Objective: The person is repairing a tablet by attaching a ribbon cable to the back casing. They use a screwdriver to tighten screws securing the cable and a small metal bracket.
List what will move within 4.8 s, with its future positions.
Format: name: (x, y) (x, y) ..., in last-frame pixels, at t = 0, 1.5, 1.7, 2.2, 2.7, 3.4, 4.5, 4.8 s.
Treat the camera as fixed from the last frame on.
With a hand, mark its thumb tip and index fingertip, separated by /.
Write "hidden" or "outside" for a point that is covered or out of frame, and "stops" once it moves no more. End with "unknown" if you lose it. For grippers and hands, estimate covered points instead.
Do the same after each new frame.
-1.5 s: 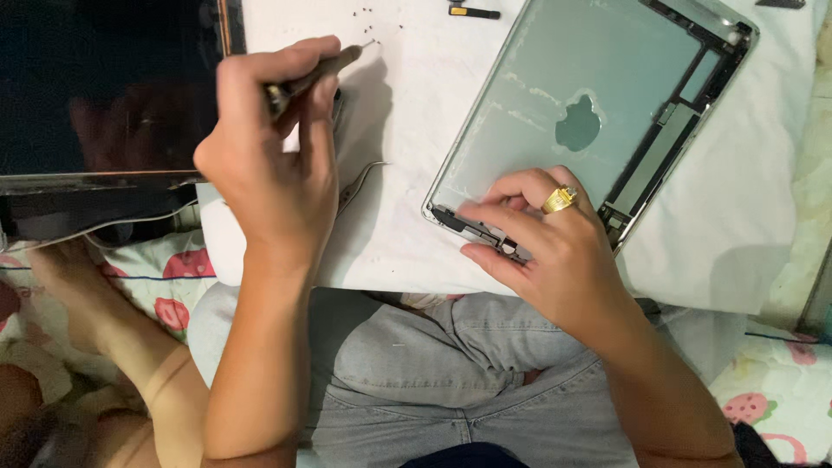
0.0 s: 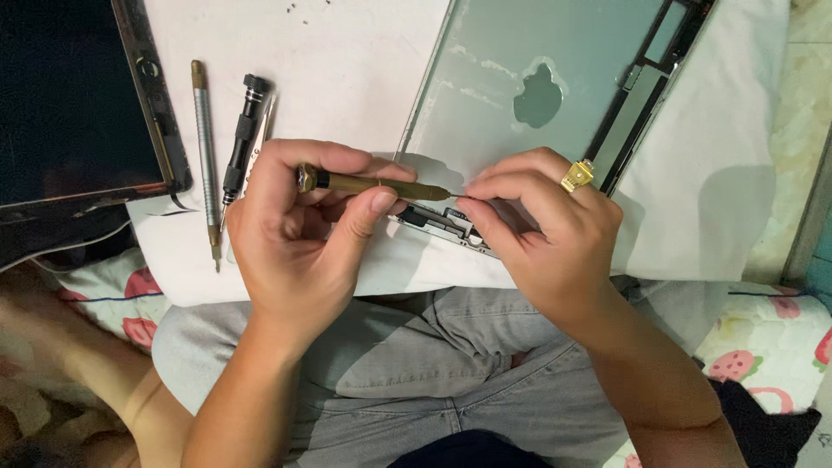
brass-colored precision screwdriver: (374, 186) (373, 187) (369, 185) (374, 186) (354, 233) (387, 221) hidden hidden
left hand: (388, 186)/(356, 169) (390, 190)/(358, 166) (386, 188)/(352, 164) (391, 190)/(359, 165) (374, 243)/(312, 234) (392, 233)/(374, 230) (394, 246)/(408, 236) (399, 243)/(414, 237)
right hand: (457, 186)/(473, 192) (453, 188)/(471, 193) (454, 189)/(472, 194) (454, 191)/(471, 195) (421, 234)/(439, 187) (425, 230)/(437, 195) (428, 230)/(437, 203) (424, 226)/(437, 205)

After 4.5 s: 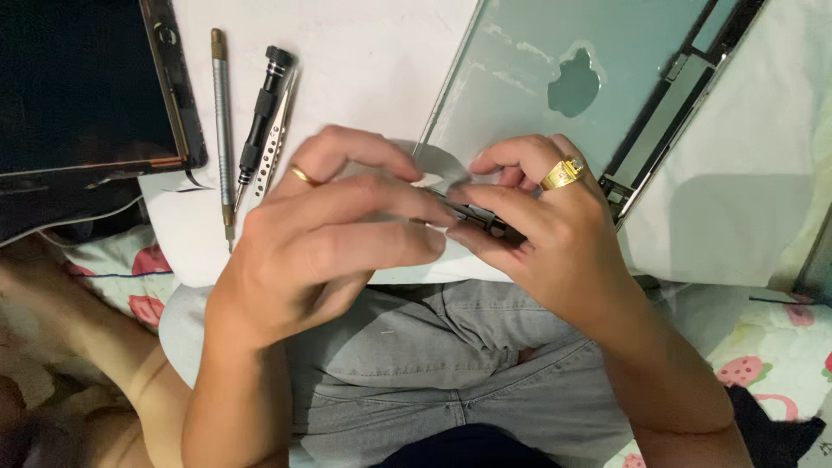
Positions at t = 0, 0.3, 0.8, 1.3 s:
left hand: (419, 233)/(435, 222) (424, 230)/(441, 224) (429, 227)/(437, 216) (436, 237)/(458, 230)
right hand: (446, 218)/(457, 191) (442, 214)/(457, 193) (447, 215)/(450, 202) (453, 208)/(472, 213)

